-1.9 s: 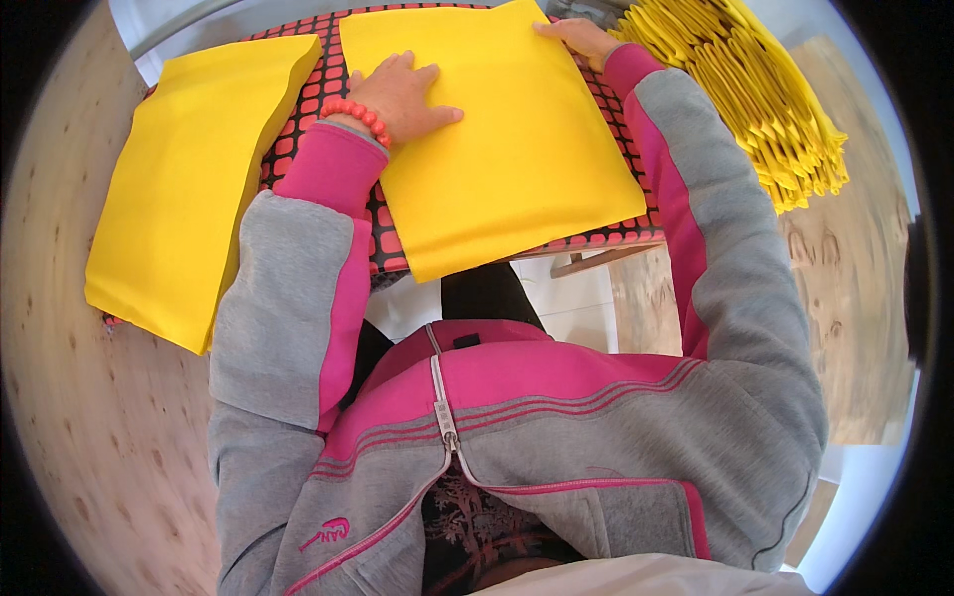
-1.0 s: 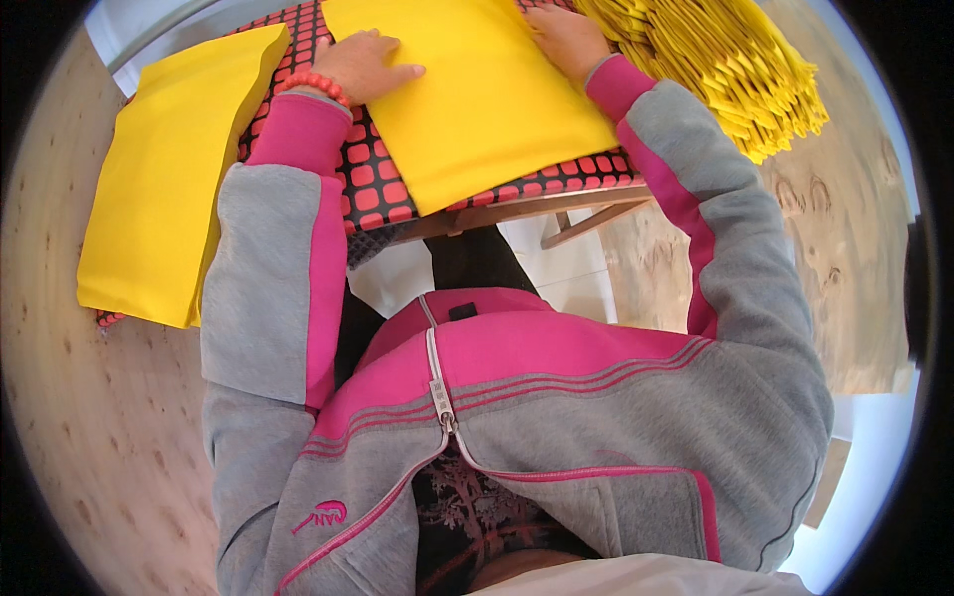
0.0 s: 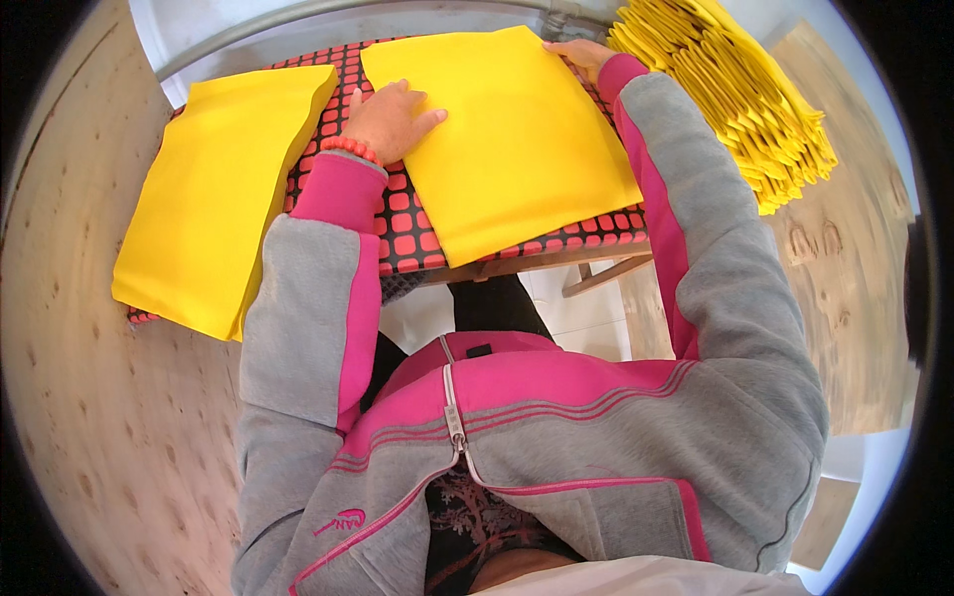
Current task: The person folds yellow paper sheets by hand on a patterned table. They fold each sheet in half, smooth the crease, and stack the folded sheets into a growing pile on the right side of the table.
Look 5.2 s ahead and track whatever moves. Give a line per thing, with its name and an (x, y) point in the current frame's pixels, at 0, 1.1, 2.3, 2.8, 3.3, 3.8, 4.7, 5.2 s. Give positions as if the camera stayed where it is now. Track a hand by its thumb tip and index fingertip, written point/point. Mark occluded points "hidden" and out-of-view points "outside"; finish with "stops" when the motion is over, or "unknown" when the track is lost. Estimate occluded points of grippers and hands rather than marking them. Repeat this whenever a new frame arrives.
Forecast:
yellow paper sheet: (499, 131) (504, 126) (499, 160) (522, 161) (540, 188) (509, 178) (507, 148) (507, 147)
left hand: (441, 115)/(415, 99) (439, 124)/(423, 100) (520, 234)/(521, 197) (493, 235)/(510, 214) (468, 244)/(492, 226) (399, 253)/(426, 227) (365, 166)/(356, 160) (366, 159)/(357, 157)
right hand: (540, 48)/(538, 62) (533, 58)/(541, 62) (603, 160)/(589, 151) (614, 190)/(594, 185) (563, 298)/(568, 266) (636, 233)/(613, 208) (630, 166)/(629, 161) (621, 158)/(627, 149)

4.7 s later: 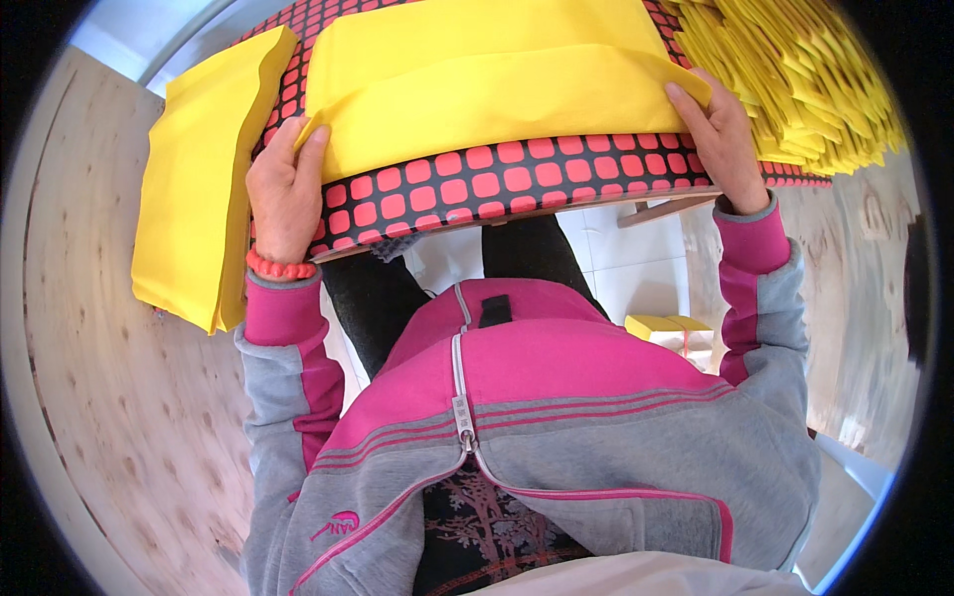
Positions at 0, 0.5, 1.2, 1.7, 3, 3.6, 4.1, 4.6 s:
yellow paper sheet: (489, 74) (492, 73) (480, 82) (468, 83) (494, 80) (485, 79) stops
left hand: (320, 130)/(315, 123) (325, 119)/(318, 117) (305, 112)/(305, 110) (330, 144)/(307, 113) (311, 136)/(307, 93) (318, 137)/(311, 105) (449, 135)/(432, 70) (532, 164)/(509, 86)
right hand: (670, 89)/(670, 82) (657, 77)/(666, 66) (670, 73)/(673, 48) (675, 73)/(677, 51) (661, 74)/(670, 40) (659, 72)/(672, 42) (660, 71)/(673, 44) (662, 74)/(681, 44)

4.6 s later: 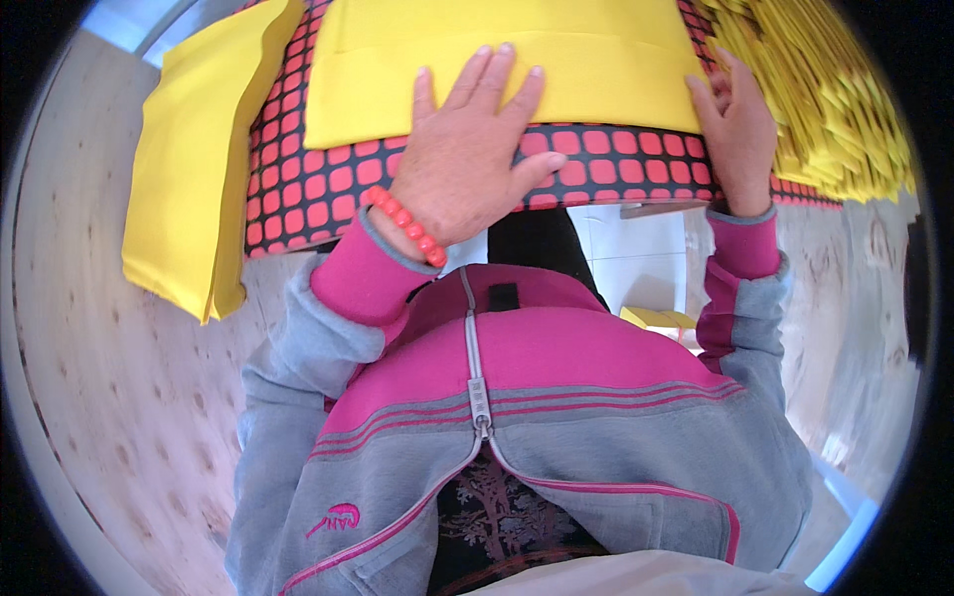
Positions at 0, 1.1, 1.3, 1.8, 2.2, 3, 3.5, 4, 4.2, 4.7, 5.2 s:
yellow paper sheet: (510, 57) (522, 54) (511, 58) (511, 53) (520, 39) (549, 115) (483, 153) (500, 207) (501, 151) (533, 120) (510, 126)
left hand: (552, 157)/(534, 73) (402, 126)/(370, 57) (552, 205)/(544, 112) (373, 162)/(334, 96) (472, 116)/(508, 66) (414, 215)/(429, 198) (441, 235)/(469, 202) (383, 247)/(409, 197) (359, 106)/(375, 82) (429, 187)/(424, 119) (361, 225)/(386, 179)
right hand: (693, 78)/(714, 51) (658, 159)/(708, 116) (554, 167)/(560, 102) (671, 157)/(705, 116) (608, 129)/(622, 72) (621, 262)/(617, 251) (608, 302)/(629, 260) (594, 211)/(589, 193) (559, 222)/(556, 205) (492, 195)/(499, 189) (552, 188)/(545, 172)

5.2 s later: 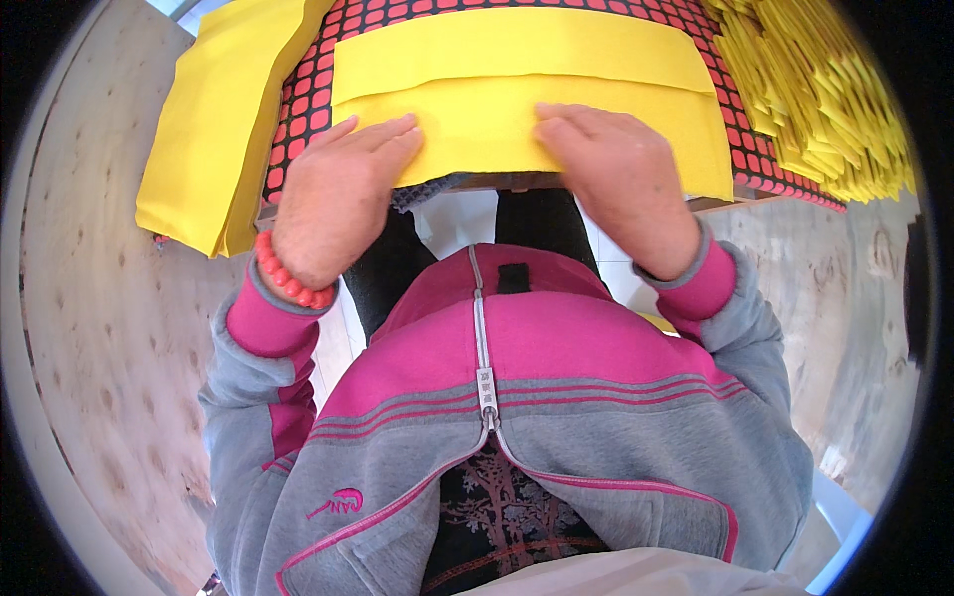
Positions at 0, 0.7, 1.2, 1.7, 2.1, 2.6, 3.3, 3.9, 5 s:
yellow paper sheet: (529, 92) (549, 59) (531, 57) (526, 57) (526, 56) (525, 68) (546, 53) stops
left hand: (381, 176)/(410, 133) (341, 98)/(338, 89) (344, 90)/(334, 101) (345, 81)/(340, 82) (345, 84)/(339, 81) (535, 115)/(532, 53) (555, 98)/(536, 35) (554, 94)/(539, 38) (550, 89)/(538, 37)
right hand: (565, 151)/(559, 135) (703, 94)/(694, 83) (693, 80)/(704, 86) (694, 70)/(703, 78) (687, 68)/(702, 77) (687, 69)/(701, 73) (604, 94)/(623, 63) (641, 110)/(670, 93) (664, 120)/(687, 111)

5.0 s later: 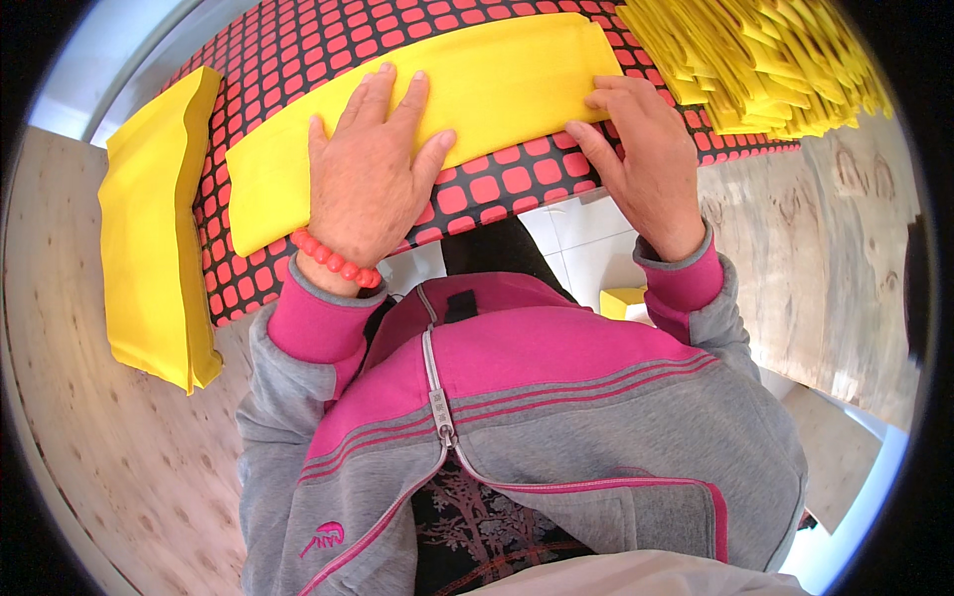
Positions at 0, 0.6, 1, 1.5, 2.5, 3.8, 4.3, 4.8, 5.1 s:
yellow paper sheet: (429, 101) (425, 104) (425, 106) (401, 118) (412, 115) (422, 108) stops
left hand: (441, 136)/(416, 80) (435, 131)/(420, 79) (440, 135)/(422, 81) (415, 157)/(395, 119) (421, 158)/(386, 112) (402, 118)/(374, 67) (311, 148)/(276, 109) (395, 129)/(369, 77) (316, 149)/(279, 107)
right hand: (573, 130)/(597, 112) (469, 191)/(476, 165) (570, 144)/(580, 113) (469, 89)/(456, 53) (453, 115)/(454, 51) (373, 130)/(379, 95) (564, 48)/(558, 12) (416, 92)/(403, 60) (548, 60)/(541, 27)

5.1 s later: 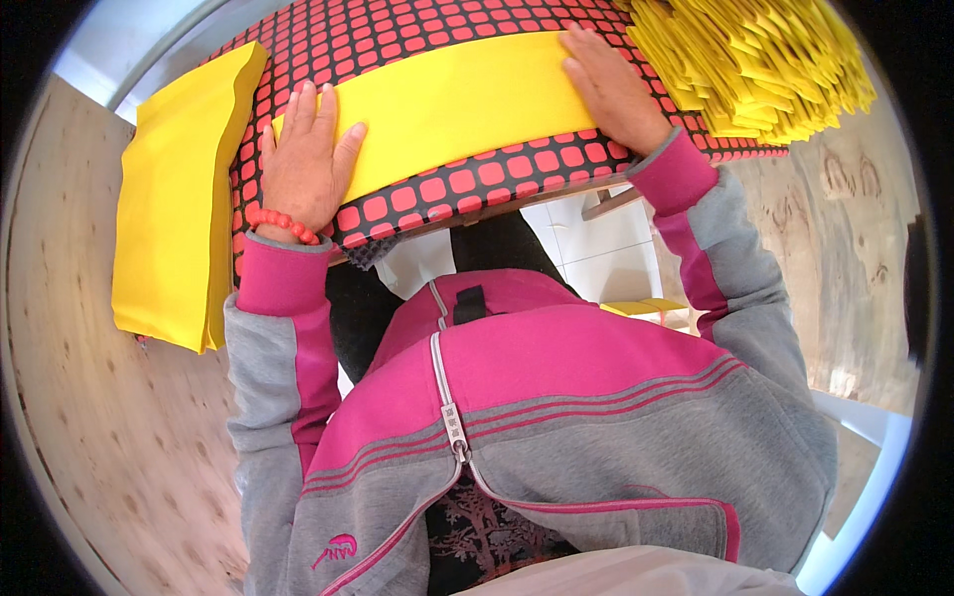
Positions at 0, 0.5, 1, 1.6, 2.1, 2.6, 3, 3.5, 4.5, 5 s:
yellow paper sheet: (455, 104) (453, 102) (455, 99) (460, 191) (497, 189) (416, 40) (412, 39) (421, 59) (485, 121) (524, 122)
left hand: (357, 130)/(324, 90) (435, 117)/(405, 66) (394, 224)/(386, 174) (444, 212)/(475, 189) (461, 199)/(477, 171) outside (389, 42)/(399, 12) (396, 93)/(424, 92) (506, 209)/(501, 203) (406, 89)/(398, 63)
right hand: (568, 70)/(562, 42) (457, 97)/(440, 62) (559, 44)/(554, 19) (587, 182)/(588, 188) (446, 74)/(416, 104) unknown

